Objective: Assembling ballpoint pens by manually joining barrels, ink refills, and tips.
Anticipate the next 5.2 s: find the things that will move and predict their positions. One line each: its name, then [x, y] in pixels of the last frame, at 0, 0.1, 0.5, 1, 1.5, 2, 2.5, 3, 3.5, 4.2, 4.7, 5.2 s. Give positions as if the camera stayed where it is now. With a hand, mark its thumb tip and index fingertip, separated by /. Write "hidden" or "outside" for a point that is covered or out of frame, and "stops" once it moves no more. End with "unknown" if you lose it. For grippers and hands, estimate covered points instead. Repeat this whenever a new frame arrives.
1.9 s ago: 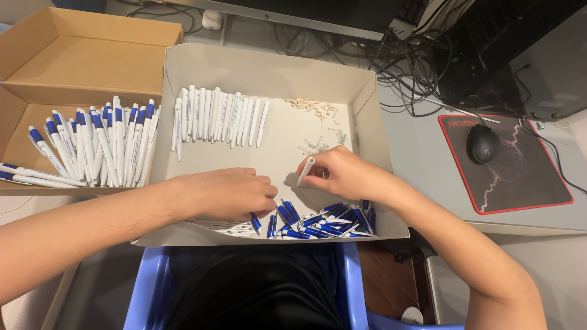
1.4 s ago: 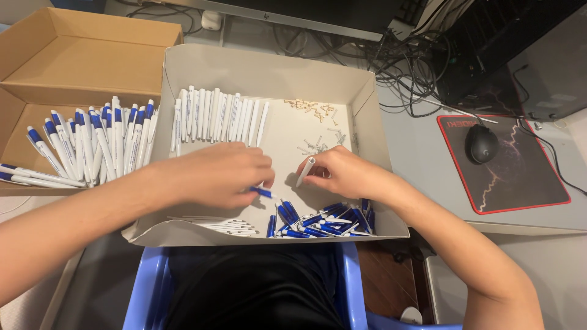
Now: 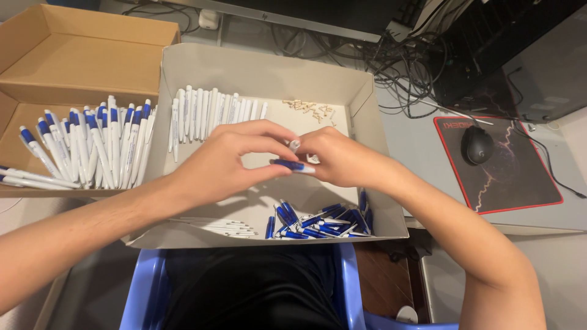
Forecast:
white pen barrel: [294, 146] [288, 142] [245, 152] [241, 168] [241, 160] [208, 153] [215, 155] [242, 162] [251, 163] [248, 162] [249, 167] [264, 178]
blue pen top with white clip: [291, 165] [286, 158] [248, 170] [245, 178] [245, 169] [212, 164] [220, 167] [249, 176] [254, 179] [255, 177] [304, 154] [291, 174]
left hand: [289, 171]/[295, 163] [284, 166]/[290, 157] [250, 183]/[257, 164] [246, 185]/[249, 175] [248, 180]/[250, 165] [215, 174]/[215, 158] [224, 174]/[225, 162] [249, 186]/[252, 175] [258, 186]/[260, 174] [261, 189]/[259, 171] [244, 178]/[254, 180] [260, 184]/[268, 171]
right hand: [292, 169]/[293, 168] [281, 172]/[282, 167] [316, 111]/[318, 113] [326, 110]/[321, 115] [291, 129]/[293, 134] [249, 148]/[248, 153] [265, 154]/[265, 153] [269, 167]/[265, 161] [265, 178]/[267, 172] [264, 177]/[257, 171] [307, 159]/[294, 157] [290, 182]/[283, 174]

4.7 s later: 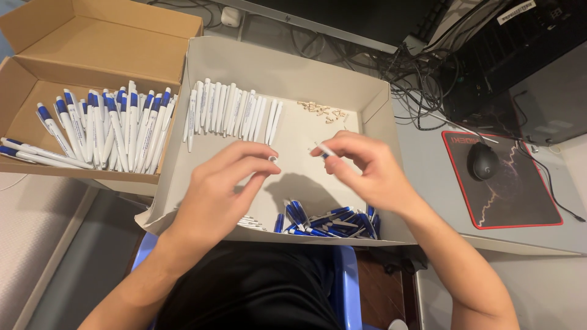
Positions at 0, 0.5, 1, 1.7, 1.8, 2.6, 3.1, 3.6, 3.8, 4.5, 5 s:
white pen barrel: [272, 160] [284, 173] [280, 180] [299, 181] [298, 179] [287, 163] [290, 168] [290, 162] [290, 158] [292, 164] [293, 164]
blue pen top with white clip: [326, 152] [311, 171] [311, 178] [315, 180] [315, 177] [301, 167] [312, 169] [316, 166] [318, 162] [320, 167] [321, 168]
left hand: [266, 171]/[276, 173] [279, 179]/[289, 167] [285, 189]/[289, 175] [301, 190]/[304, 179] [301, 187]/[300, 179] [287, 165]/[297, 157] [283, 170]/[299, 167] [286, 166]/[293, 164] [282, 163]/[289, 163] [285, 167]/[289, 164] [285, 167]/[292, 166]
right hand: [328, 158]/[314, 155] [309, 179]/[302, 171] [308, 183]/[295, 173] [310, 185]/[316, 177] [311, 184]/[315, 176] [324, 182]/[314, 164] [324, 176]/[316, 165] [327, 172]/[321, 166] [328, 170]/[322, 163] [330, 172]/[326, 178] [330, 170]/[320, 175]

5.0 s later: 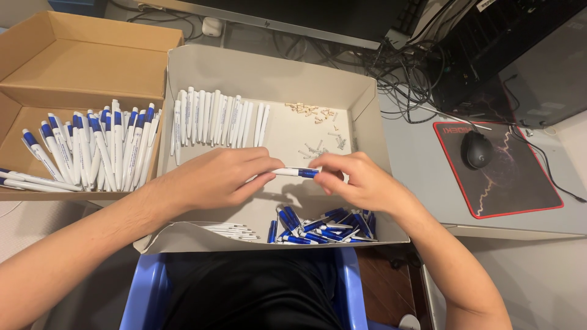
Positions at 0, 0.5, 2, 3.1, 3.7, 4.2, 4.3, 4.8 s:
right hand: [317, 175]/[309, 180] [315, 176]/[315, 190] [317, 173]/[314, 185] [312, 186]/[316, 193] [315, 178]/[315, 195] [315, 176]/[317, 200] [314, 178]/[316, 200] [312, 185]/[309, 192]

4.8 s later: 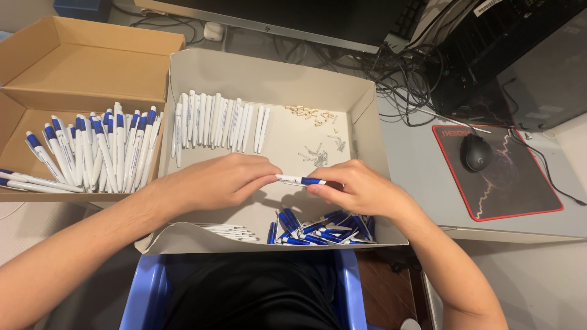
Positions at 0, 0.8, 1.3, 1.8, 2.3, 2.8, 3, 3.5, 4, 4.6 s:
white pen barrel: [283, 178] [175, 82] hidden hidden hidden hidden hidden hidden hidden hidden
blue pen top with white clip: [311, 182] [193, 60] hidden hidden hidden hidden hidden hidden hidden hidden
white pen barrel: [179, 136] [179, 136] [179, 136] [179, 136] [179, 136] [179, 136] [179, 136] [190, 152] [210, 147] [249, 137]
left hand: [275, 178]/[278, 185] [169, 97]/[170, 93] [117, 138]/[120, 149] [134, 136]/[112, 141] [172, 127]/[169, 117] [170, 114]/[182, 115] [166, 113]/[181, 115] [166, 115]/[191, 113] [220, 131]/[210, 120] [249, 157]/[240, 138]
right hand: [311, 186]/[308, 193] [312, 194]/[313, 199] [315, 199]/[316, 206] [322, 193]/[322, 197] [340, 169]/[341, 174] stops

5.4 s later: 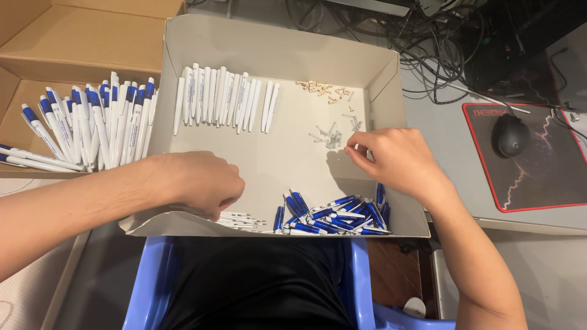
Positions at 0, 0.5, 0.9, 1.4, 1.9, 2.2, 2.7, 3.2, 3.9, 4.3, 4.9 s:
white pen barrel: hidden hidden hidden hidden hidden hidden hidden hidden [250, 128] [251, 132] [287, 164]
thin white ink refill: hidden [250, 169] [259, 151] [262, 145] [261, 144] [262, 140] [276, 148] [286, 160] [294, 145] [302, 145] [324, 123]
small metal spring: hidden hidden hidden hidden hidden hidden [306, 153] [297, 162] hidden hidden hidden
left hand: [210, 212]/[210, 208] [234, 174]/[229, 176] [250, 156]/[246, 154] [255, 149]/[251, 146] [252, 148]/[249, 145] [252, 144]/[249, 141] [269, 151]/[254, 147] [274, 160]/[253, 157] [239, 142]/[291, 103] [260, 135]/[280, 97] [290, 176]/[311, 146]
right hand: [354, 150]/[352, 151] [356, 141]/[350, 139] [327, 125]/[326, 127] [323, 125]/[327, 127] [344, 126]/[339, 126] [339, 113]/[336, 110] [314, 156]/[311, 159] [304, 166]/[301, 167] [323, 161]/[321, 160] [328, 152]/[326, 159] [307, 153]/[300, 153]

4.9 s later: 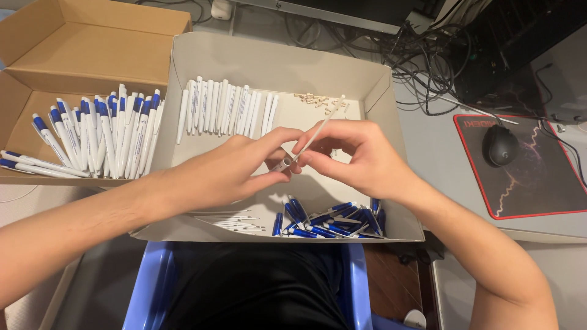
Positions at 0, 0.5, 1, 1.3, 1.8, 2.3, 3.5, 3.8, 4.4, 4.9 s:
white pen barrel: [283, 165] [280, 164] [282, 164] [273, 145] [240, 128] [204, 105] [263, 139] [256, 133] [252, 152] [248, 171]
thin white ink refill: [318, 129] [308, 138] [297, 207] [254, 202] [240, 191] hidden hidden hidden hidden hidden
left hand: [286, 179]/[306, 151] [281, 178]/[308, 126] [286, 180]/[311, 119] [276, 162]/[294, 131] [242, 136]/[250, 125] [223, 119]/[211, 92] [263, 154]/[263, 140] [254, 149]/[270, 123] [255, 158]/[262, 153] [253, 167]/[256, 160]
right hand: [302, 157]/[296, 157] [292, 158]/[286, 159] [297, 169]/[283, 152] [297, 170]/[298, 172] [249, 202]/[264, 195] [276, 146]/[275, 148] [285, 129]/[276, 115] [320, 97]/[318, 104] [332, 118]/[328, 114] [329, 111]/[326, 109]

